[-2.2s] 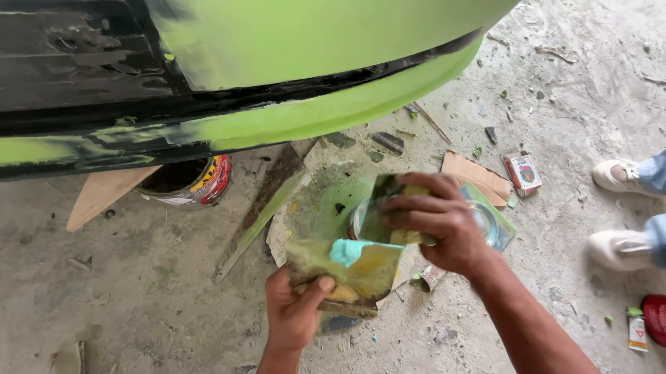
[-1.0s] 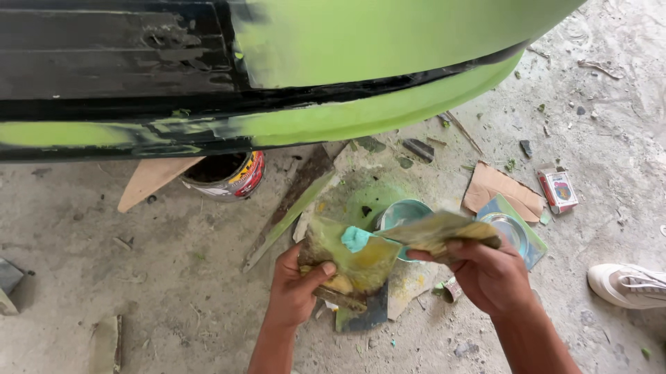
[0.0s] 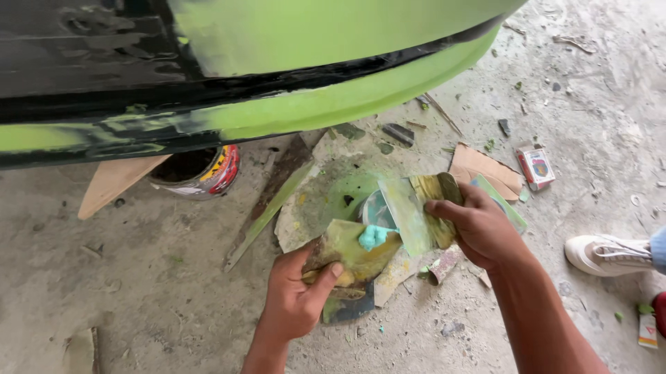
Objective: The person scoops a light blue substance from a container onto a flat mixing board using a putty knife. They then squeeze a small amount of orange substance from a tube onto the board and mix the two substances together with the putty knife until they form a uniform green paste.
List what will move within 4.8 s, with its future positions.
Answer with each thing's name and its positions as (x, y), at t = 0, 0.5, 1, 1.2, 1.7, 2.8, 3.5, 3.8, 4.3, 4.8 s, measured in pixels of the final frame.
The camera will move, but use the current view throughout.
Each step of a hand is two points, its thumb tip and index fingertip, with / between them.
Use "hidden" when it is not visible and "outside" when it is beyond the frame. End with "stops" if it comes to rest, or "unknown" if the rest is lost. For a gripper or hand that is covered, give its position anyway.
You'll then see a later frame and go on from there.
wide stained scraper used as mixing board: (352, 256) (343, 256) (331, 249) (327, 250) (312, 249) (380, 252) (398, 258) (337, 234) (357, 252) (358, 259)
putty knife with yellowish grip: (421, 212) (433, 189) (408, 233) (401, 239) (393, 247) (451, 246) (412, 224) (435, 212) (399, 227) (423, 218)
left hand: (339, 264)/(345, 252) (328, 266)/(331, 255) (316, 256)/(316, 254) (313, 257)/(315, 244) (299, 256)/(298, 237) (366, 253)/(379, 233) (381, 264)/(389, 247) (327, 244)/(326, 226) (356, 266)/(348, 233) (350, 269)/(352, 269)
right hand: (427, 204)/(429, 198) (445, 192)/(446, 184) (404, 237)/(395, 230) (400, 241)/(392, 236) (400, 245)/(394, 237) (416, 234)/(399, 227) (396, 238)/(387, 215) (440, 211)/(446, 196) (400, 224)/(418, 207) (419, 230)/(432, 212)

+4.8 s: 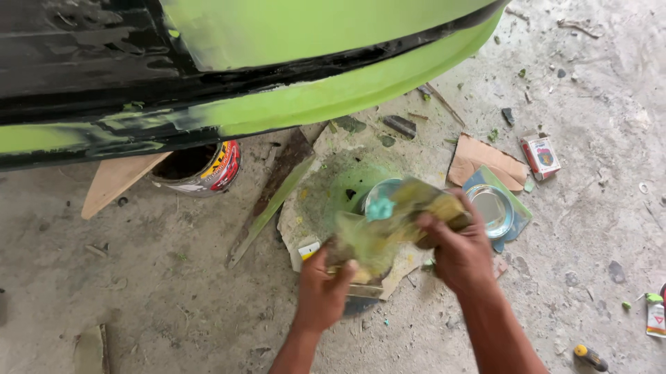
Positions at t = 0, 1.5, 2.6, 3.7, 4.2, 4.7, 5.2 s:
wide stained scraper used as mixing board: (362, 252) (337, 253) (345, 238) (304, 275) (265, 270) (270, 264) (279, 258)
putty knife with yellowish grip: (427, 210) (430, 208) (425, 225) (271, 232) (223, 241) (233, 240) (246, 237)
left hand: (354, 262)/(357, 263) (322, 260)/(318, 241) (335, 248)/(341, 233) (292, 288)/(288, 260) (258, 284)/(253, 260) (269, 276)/(262, 254) (277, 274)/(272, 252)
right hand: (423, 221)/(437, 204) (443, 224)/(436, 208) (434, 213)/(430, 204) (358, 221)/(325, 233) (313, 275)/(299, 261) (308, 258)/(315, 255) (314, 248)/(324, 252)

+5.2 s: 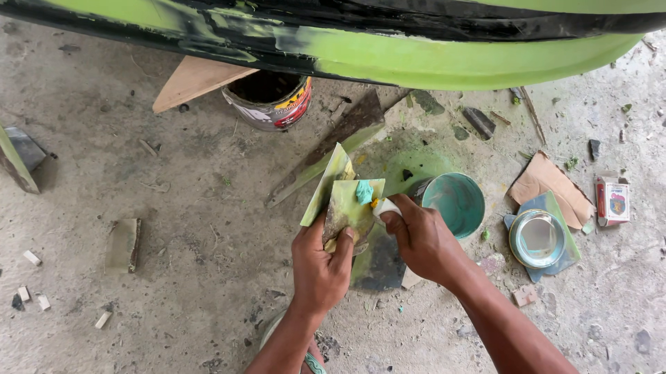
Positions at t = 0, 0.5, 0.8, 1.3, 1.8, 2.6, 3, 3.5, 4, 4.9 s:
wide stained scraper used as mixing board: (353, 213) (357, 213) (360, 211) (312, 202) (298, 212) (334, 229) (318, 223) (354, 221) (335, 205) (492, 232)
putty knife with yellowish grip: (327, 181) (334, 182) (341, 184) (277, 168) (273, 177) (307, 187) (293, 184) (331, 181) (323, 169) (478, 174)
small white hardener tube: (386, 210) (390, 210) (387, 210) (372, 218) (380, 199) stops
small red can of light blue putty: (451, 206) (451, 206) (451, 206) (451, 206) (451, 206) (451, 206) (451, 206) (463, 206) (649, 343) hidden
round yellow can lid with metal underside: (537, 238) (537, 238) (537, 238) (537, 238) (559, 252) (468, 193) (451, 205) (452, 202) (642, 339) hidden
left hand: (349, 228)/(346, 205) (355, 228)/(349, 201) (355, 229)/(345, 197) (311, 216)/(305, 195) (291, 237)/(299, 232) (329, 242)/(322, 221) (315, 238)/(304, 213) (350, 238)/(343, 225) (337, 226)/(319, 209) (498, 248)/(467, 206)
right hand: (384, 215)/(392, 222) (389, 215)/(392, 220) (386, 214)/(390, 218) (366, 213)/(365, 207) (539, 195)/(539, 211) (470, 226)/(462, 217) (438, 231)/(438, 220) (444, 226)/(445, 226) (649, 348)/(664, 358) unknown

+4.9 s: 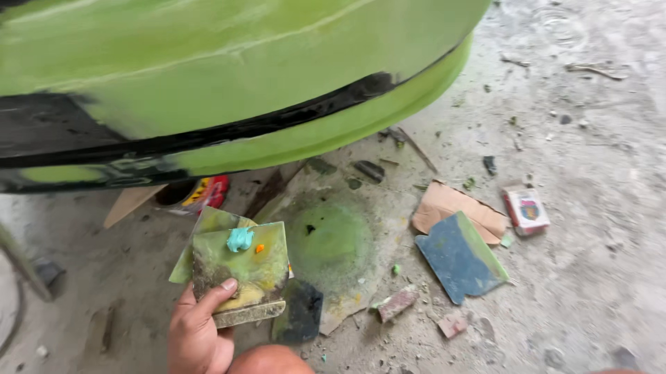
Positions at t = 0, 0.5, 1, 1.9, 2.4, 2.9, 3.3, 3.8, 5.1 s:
wide stained scraper used as mixing board: (241, 270) (218, 289) (223, 308) (276, 328) (256, 327) (259, 326) (264, 333) (264, 327) (253, 323)
putty knife with yellowish grip: (206, 234) (170, 230) (316, 267) (281, 295) (281, 289) (332, 285) (327, 288) (329, 301) (339, 307)
left hand: (231, 281)/(220, 255) (190, 307)/(193, 271) (214, 325)/(220, 306) (274, 336)/(280, 336) (254, 339)/(252, 329) (250, 341)/(251, 317) (252, 344)/(254, 327) (252, 338)/(259, 318) (242, 339)/(245, 318)

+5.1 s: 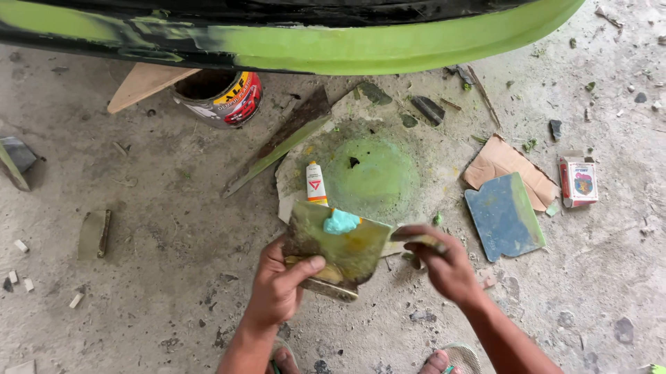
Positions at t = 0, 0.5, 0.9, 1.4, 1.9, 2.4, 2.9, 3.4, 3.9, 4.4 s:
wide stained scraper used as mixing board: (335, 247) (381, 267) (390, 270) (388, 267) (352, 246) (367, 257) (349, 249) (328, 271) (347, 300) (346, 254)
putty knife with yellowish grip: (414, 243) (448, 268) (422, 250) (411, 222) (435, 214) (421, 211) (418, 221) (422, 237) (385, 244) (428, 238)
left hand: (322, 263)/(324, 241) (364, 274)/(376, 257) (373, 276)/(386, 262) (376, 283)/(385, 271) (346, 262)/(344, 248) (359, 268)/(357, 239) (340, 263)/(339, 249) (320, 266)/(331, 251) (347, 276)/(368, 280) (337, 260)/(338, 236)
right hand: (415, 248)/(398, 239) (420, 253)/(399, 238) (406, 237)/(396, 225) (421, 215)/(417, 202) (446, 209)/(459, 198) (437, 226)/(443, 207) (437, 235)/(437, 215) (426, 235)/(430, 220) (385, 234)/(383, 221) (431, 241)/(434, 227)

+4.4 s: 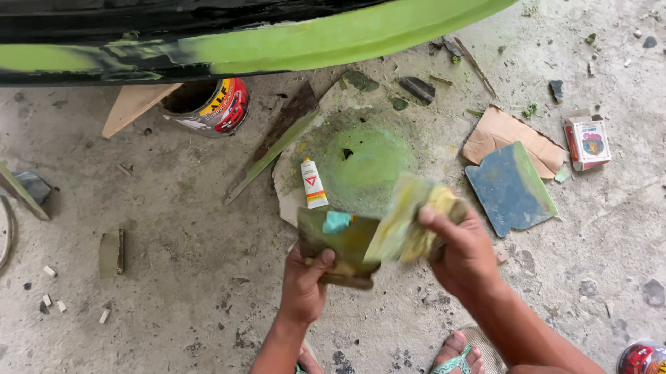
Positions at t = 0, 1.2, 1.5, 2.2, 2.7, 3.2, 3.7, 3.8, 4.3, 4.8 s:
wide stained scraper used as mixing board: (338, 245) (359, 250) (350, 252) (352, 257) (351, 250) (335, 248) (342, 253) (337, 248) (351, 251) (377, 266)
putty knife with yellowish grip: (413, 220) (432, 210) (393, 234) (437, 203) (418, 224) (414, 233) (416, 220) (422, 217) (466, 224) (436, 245)
left hand: (329, 253)/(330, 228) (359, 265)/(357, 254) (353, 264)/(351, 240) (344, 266)/(345, 244) (342, 265)/(346, 245) (327, 263)/(330, 243) (334, 265)/(336, 242) (331, 263)/(333, 240) (340, 263)/(347, 238) (362, 277)/(372, 266)
right hand: (415, 223)/(419, 209) (435, 219)/(429, 220) (404, 246)/(392, 252) (440, 215)/(422, 206) (423, 228)/(399, 221) (426, 230)/(402, 226) (429, 230)/(420, 229) (431, 230)/(424, 230) (461, 217)/(440, 177) (417, 223)/(406, 206)

